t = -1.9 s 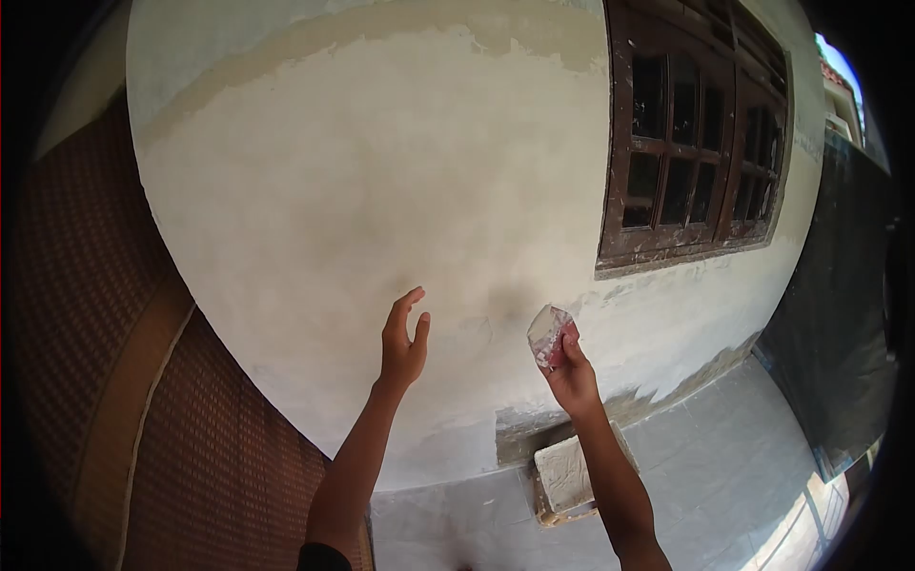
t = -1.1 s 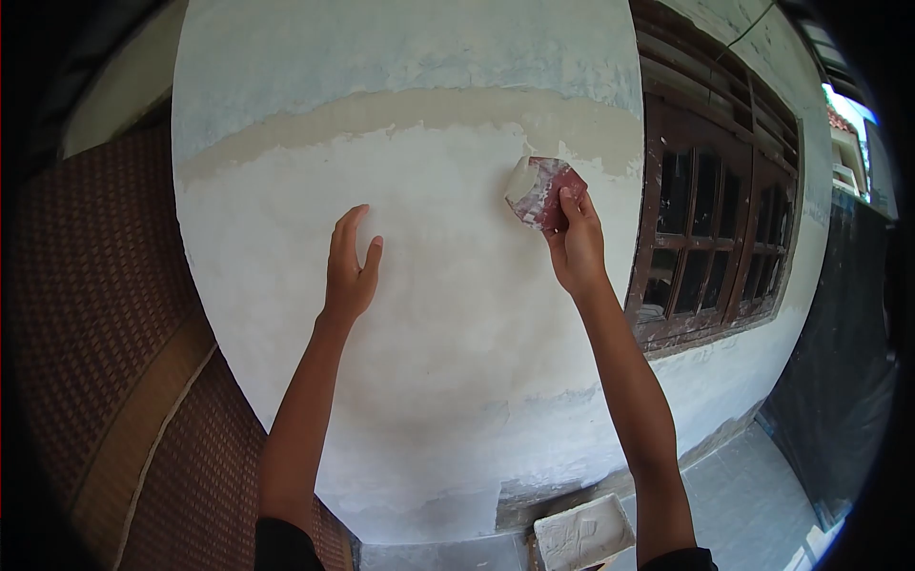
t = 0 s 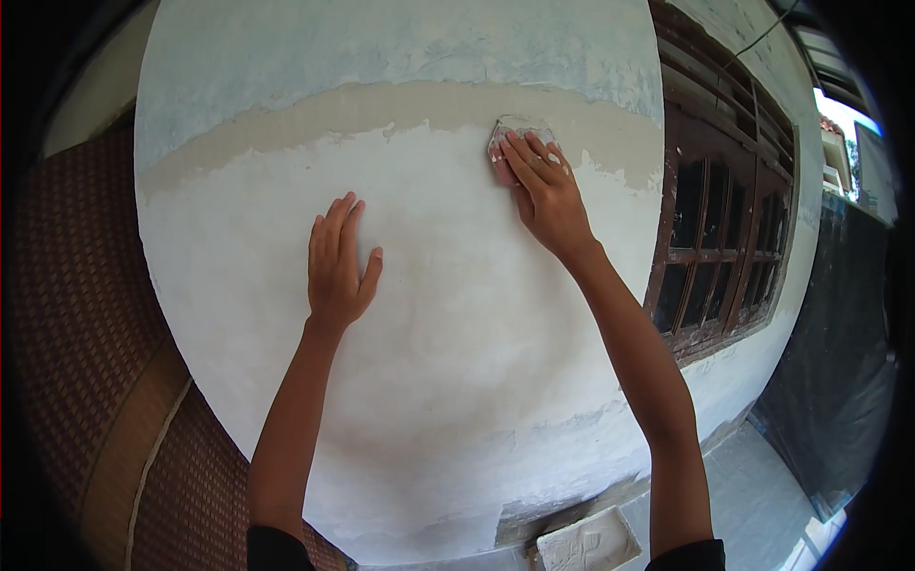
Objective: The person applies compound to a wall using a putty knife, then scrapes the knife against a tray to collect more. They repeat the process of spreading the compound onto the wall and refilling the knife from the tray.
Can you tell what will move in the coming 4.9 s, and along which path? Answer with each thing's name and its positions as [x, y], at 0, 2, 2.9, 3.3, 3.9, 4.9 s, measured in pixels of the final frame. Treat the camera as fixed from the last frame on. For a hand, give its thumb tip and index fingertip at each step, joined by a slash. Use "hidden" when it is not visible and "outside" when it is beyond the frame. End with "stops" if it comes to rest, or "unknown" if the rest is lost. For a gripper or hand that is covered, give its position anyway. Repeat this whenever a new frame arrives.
red putty knife: [522, 150] [568, 130] [607, 151] [570, 135] [627, 156] [602, 153]
right hand: [521, 177]/[503, 145] [575, 118]/[582, 123] [615, 140]/[620, 144] [582, 125]/[586, 127] [634, 145]/[633, 149] [615, 141]/[617, 141]

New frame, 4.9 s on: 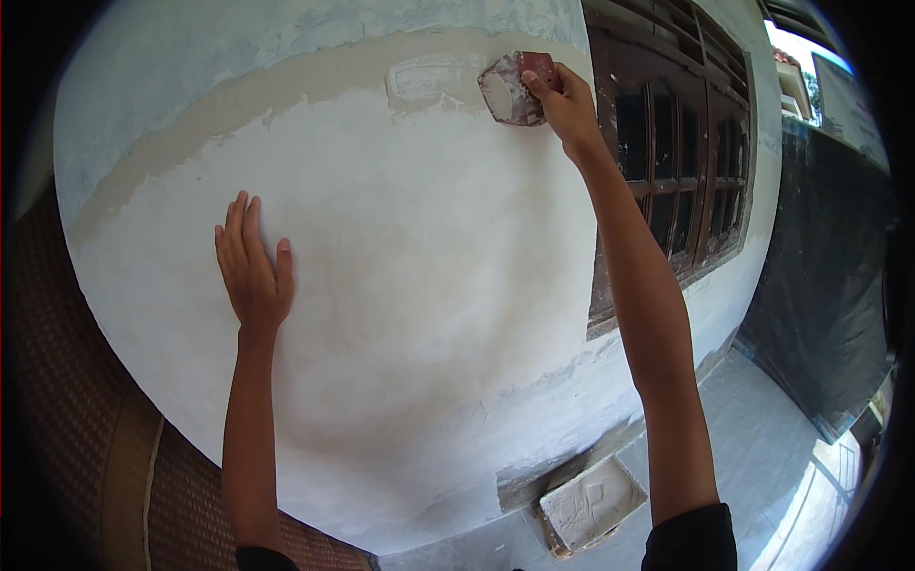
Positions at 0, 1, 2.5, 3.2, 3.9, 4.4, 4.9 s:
red putty knife: [518, 89] [525, 99] [573, 91] [603, 88] [597, 85] [439, 58] [602, 87]
right hand: [530, 72]/[534, 73] [533, 85]/[539, 84] [573, 77]/[576, 80] [603, 79]/[606, 82] [601, 74]/[607, 77] [452, 42]/[462, 46] [603, 72]/[605, 75]

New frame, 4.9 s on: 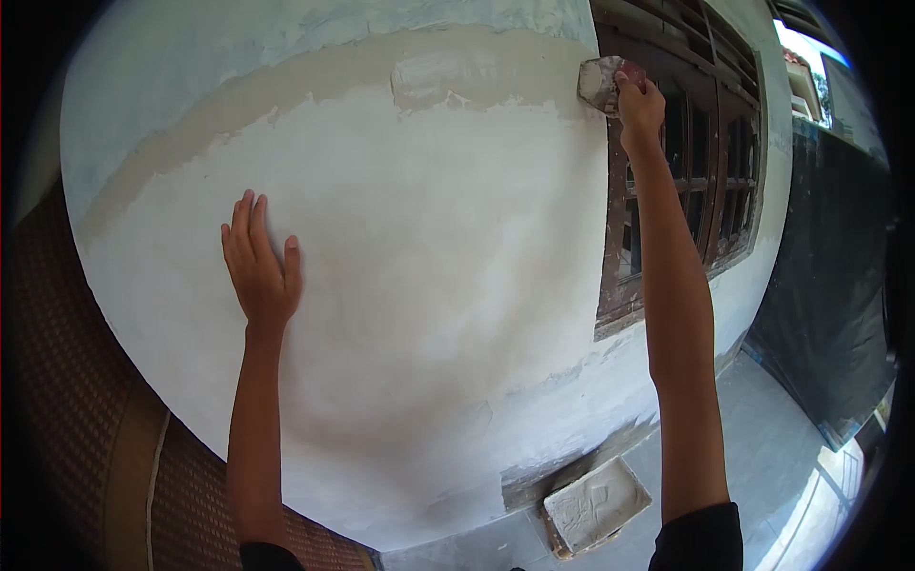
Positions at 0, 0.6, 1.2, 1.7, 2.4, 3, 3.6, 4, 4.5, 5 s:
red putty knife: [610, 84] [407, 67] [434, 71] [450, 71] [458, 75] [427, 81] [445, 74] [537, 75] [455, 62] [576, 63]
right hand: [612, 70]/[614, 72] [429, 74]/[407, 52] [444, 54]/[452, 53] [463, 56]/[466, 59] [464, 58]/[474, 60] [444, 61]/[456, 59] [461, 58]/[465, 59] [547, 63]/[552, 65] [477, 47]/[484, 45] [587, 53]/[591, 55]

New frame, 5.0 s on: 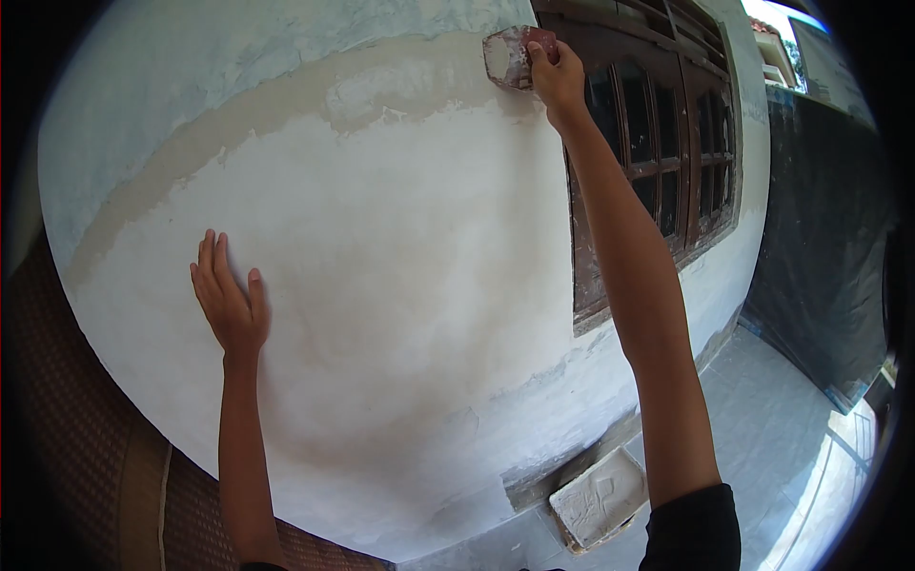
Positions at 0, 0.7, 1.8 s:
red putty knife: [519, 57] [370, 64] [500, 75]
right hand: [528, 45]/[534, 46] [385, 48]/[398, 43] [511, 63]/[515, 63]

